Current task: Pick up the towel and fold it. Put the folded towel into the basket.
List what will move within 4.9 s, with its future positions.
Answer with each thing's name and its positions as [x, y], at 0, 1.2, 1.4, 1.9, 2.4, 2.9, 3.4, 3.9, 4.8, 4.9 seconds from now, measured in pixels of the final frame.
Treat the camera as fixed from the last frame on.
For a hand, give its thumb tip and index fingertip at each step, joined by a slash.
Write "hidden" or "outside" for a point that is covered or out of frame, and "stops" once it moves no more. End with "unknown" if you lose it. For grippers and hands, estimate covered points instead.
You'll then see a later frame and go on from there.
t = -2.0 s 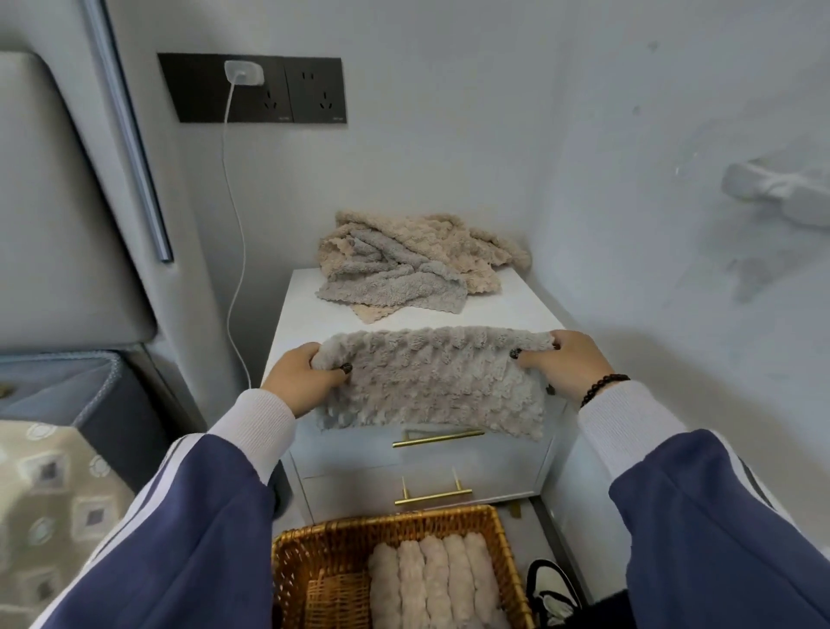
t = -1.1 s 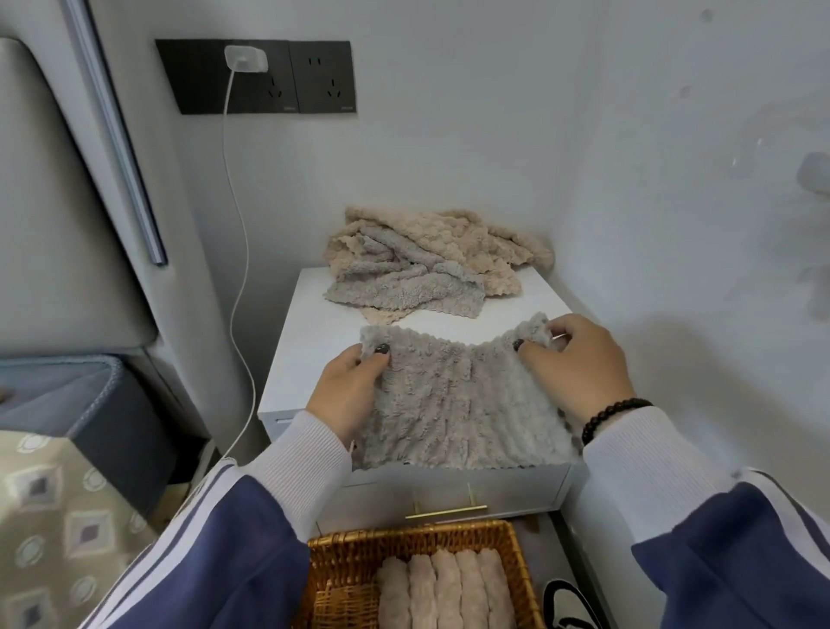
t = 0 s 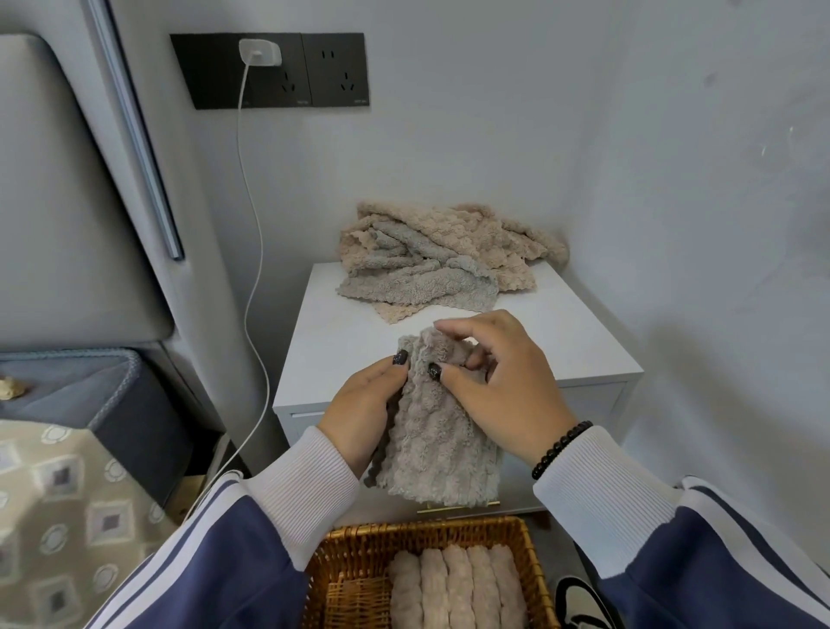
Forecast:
grey textured towel: [434, 428] [433, 390] [450, 398] [480, 461] [462, 379] [466, 417] [460, 409] [440, 435] [429, 542] [426, 559]
left hand: [412, 363]/[437, 368] [409, 373]/[412, 340] [414, 363]/[409, 332] [468, 421]/[455, 408] [421, 355]/[430, 345] [448, 438]/[438, 393] [399, 461]/[418, 411] [346, 456]/[389, 420] [397, 564]/[407, 509] [400, 566]/[396, 534]
right hand: [435, 366]/[428, 325] [455, 344]/[452, 344] [460, 376]/[467, 356] [491, 447]/[487, 416] [518, 368]/[465, 352] [480, 427]/[463, 400] [520, 435]/[477, 394] [521, 402]/[465, 406] [460, 572]/[463, 550] [458, 587]/[463, 575]

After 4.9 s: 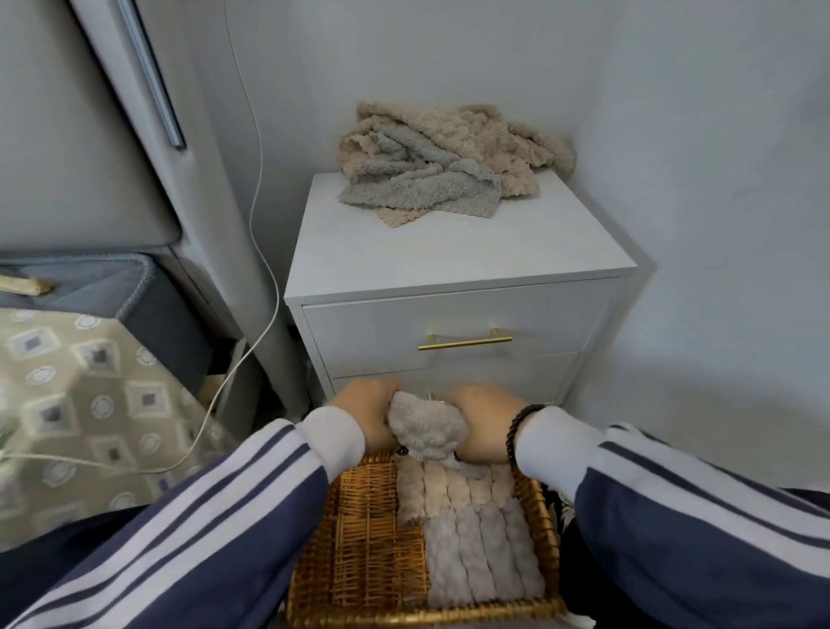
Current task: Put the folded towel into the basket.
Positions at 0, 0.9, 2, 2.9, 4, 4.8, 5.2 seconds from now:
grey textured towel: [427, 425] [393, 516] [413, 557] [407, 517] [422, 535] [416, 522] [418, 546]
left hand: [404, 431]/[400, 407] [400, 507]/[380, 509] [421, 524]/[408, 534] [399, 488]/[394, 499] [424, 455]/[419, 477] [406, 452]/[402, 468] [397, 439]/[394, 449]
right hand: [455, 445]/[458, 437] [393, 561]/[395, 536] [423, 587]/[415, 563] [398, 560]/[391, 533] [405, 585]/[401, 554] [411, 555]/[403, 535] [445, 466]/[436, 466]

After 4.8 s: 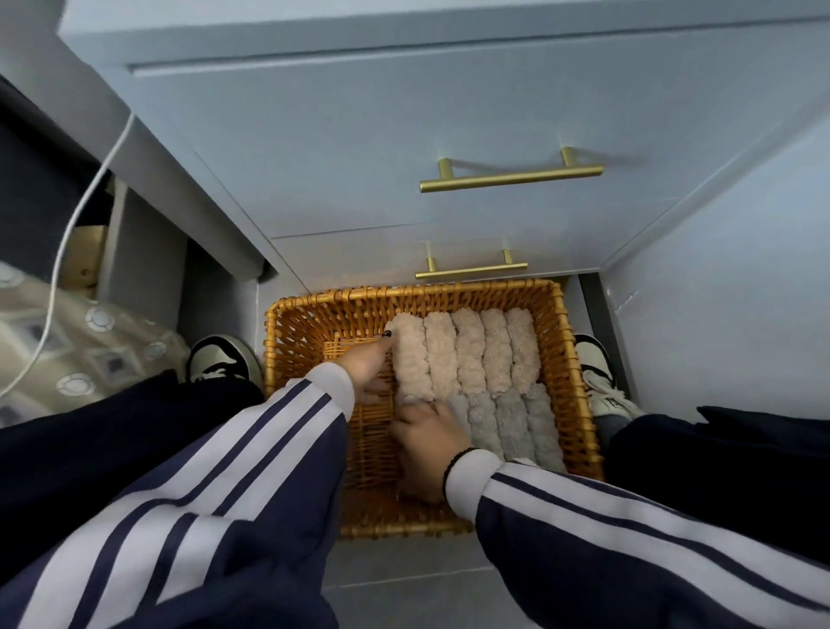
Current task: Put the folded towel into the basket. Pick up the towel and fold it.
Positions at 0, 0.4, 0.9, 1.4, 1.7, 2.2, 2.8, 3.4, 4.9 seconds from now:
grey textured towel: [410, 421] [413, 458] [413, 458] [413, 458] [413, 458] hidden hidden hidden hidden
beige textured towel: hidden hidden outside outside outside outside outside hidden [483, 111]
left hand: [395, 334]/[391, 349] [382, 330]/[380, 337] [429, 302]/[425, 292] outside outside outside outside outside outside
right hand: [403, 454]/[392, 428] [454, 368]/[440, 365] [532, 274]/[495, 271] outside outside outside outside unknown

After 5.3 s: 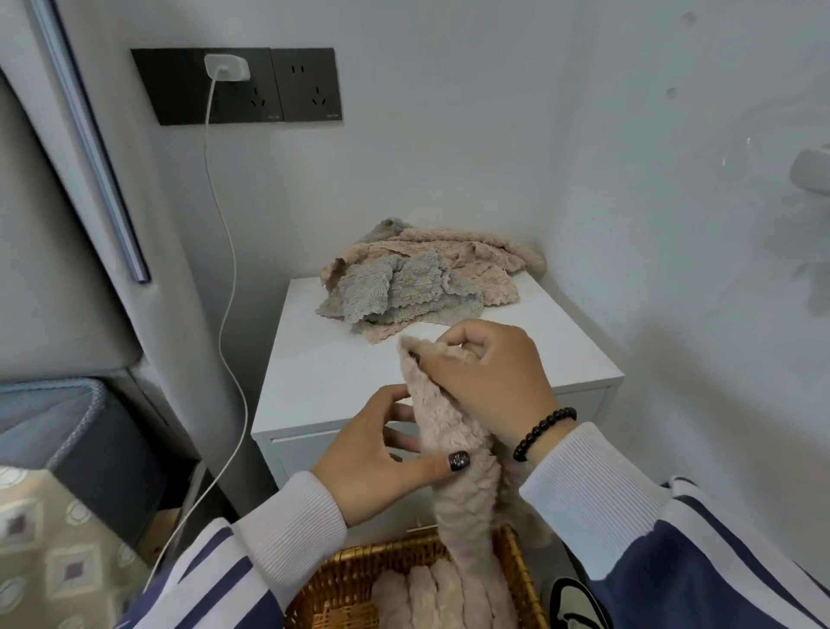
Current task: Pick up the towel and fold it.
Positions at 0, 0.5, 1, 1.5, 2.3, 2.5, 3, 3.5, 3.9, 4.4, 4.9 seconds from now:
beige textured towel: [464, 460] [435, 494] [446, 470] [438, 439] [406, 399] [408, 405] [416, 444] [394, 382] [401, 364] [418, 386] [413, 392]
left hand: [465, 466]/[431, 396] [439, 428]/[409, 377] [432, 405]/[423, 386] [377, 430]/[392, 431] [298, 327]/[302, 341] [284, 323]/[308, 335] [300, 374]/[304, 341] [307, 328]/[306, 295] [310, 317]/[310, 287] [320, 385]/[310, 356] [347, 395]/[317, 410]
right hand: [408, 342]/[434, 361] [424, 331]/[417, 344] [419, 355]/[432, 377] [496, 321]/[487, 335] [477, 306]/[497, 309] [499, 322]/[503, 309] [512, 361]/[503, 357] [465, 325]/[452, 309] [459, 300]/[459, 294] [503, 350]/[504, 343] [501, 375]/[498, 372]

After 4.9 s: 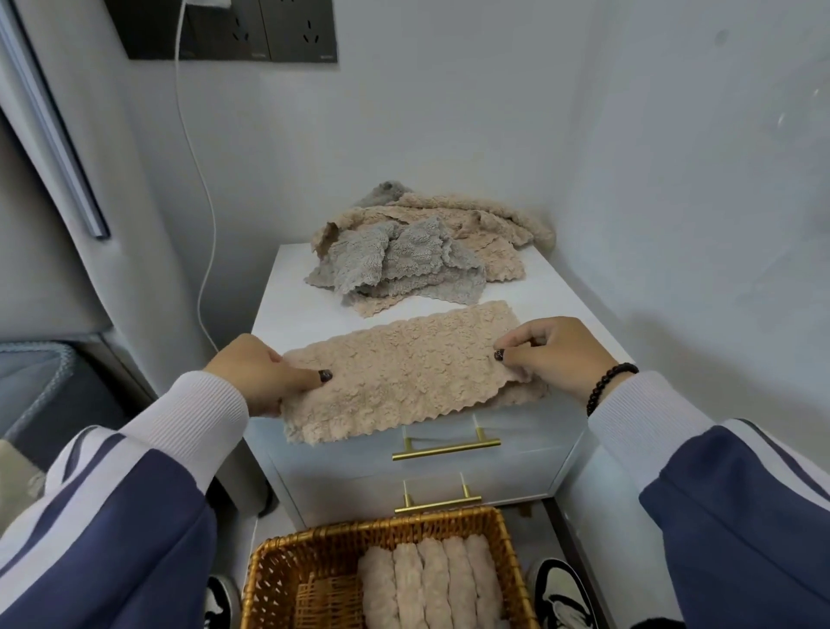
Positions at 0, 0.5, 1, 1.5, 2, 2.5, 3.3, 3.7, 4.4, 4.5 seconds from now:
beige textured towel: [405, 372] [396, 350] [403, 351] [409, 356] [409, 356] [415, 355] [401, 361] [400, 362] [405, 366] [409, 366]
left hand: [333, 373]/[300, 387] [315, 359]/[296, 323] [300, 338]/[319, 320] [312, 365]/[327, 341] [312, 374]/[325, 334] [321, 374]/[323, 330] [364, 341]/[360, 309] [371, 355]/[361, 315] [317, 333]/[313, 310] [315, 342]/[310, 317]
right hand: [501, 357]/[499, 354] [476, 335]/[473, 313] [502, 334]/[498, 315] [517, 358]/[510, 323] [523, 364]/[512, 333] [533, 346]/[547, 321] [413, 365]/[423, 331] [403, 343]/[394, 313] [485, 317]/[478, 317] [493, 319]/[488, 315]

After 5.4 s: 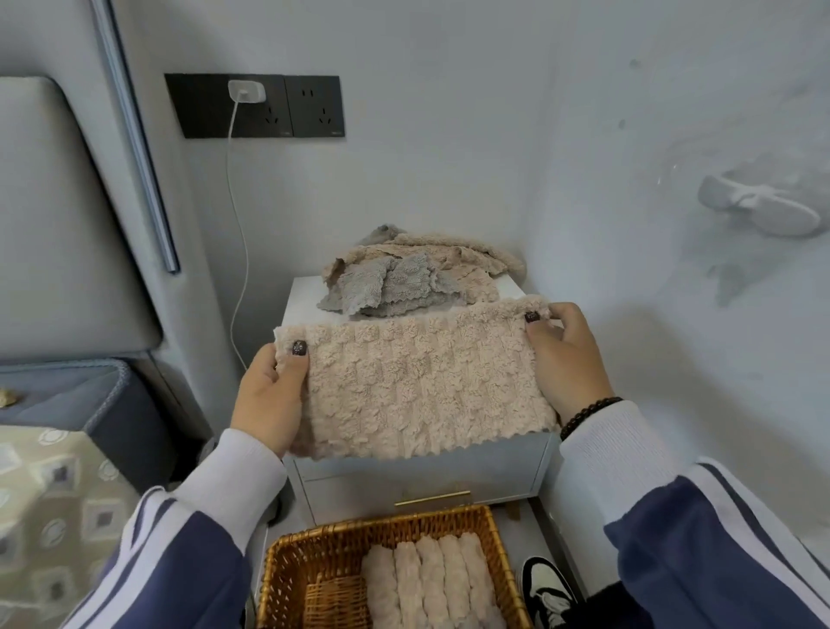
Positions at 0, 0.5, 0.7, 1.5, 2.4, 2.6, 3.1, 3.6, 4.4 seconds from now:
beige textured towel: [419, 381] [401, 377] [401, 373] [401, 404] [412, 401] [406, 384] [411, 443] [388, 394] [401, 397]
left hand: [299, 343]/[311, 352] [284, 337]/[292, 347] [288, 330]/[296, 341] [375, 355]/[396, 371] [390, 377]/[401, 358] [372, 365]/[384, 340] [392, 414]/[392, 399] [340, 375]/[358, 366] [371, 406]/[369, 376]
right hand: [533, 311]/[527, 309] [503, 309]/[511, 316] [494, 309]/[504, 317] [407, 365]/[415, 350] [448, 346]/[461, 316] [428, 347]/[452, 342] [399, 424]/[405, 386] [445, 367]/[445, 349] [430, 391]/[412, 384]

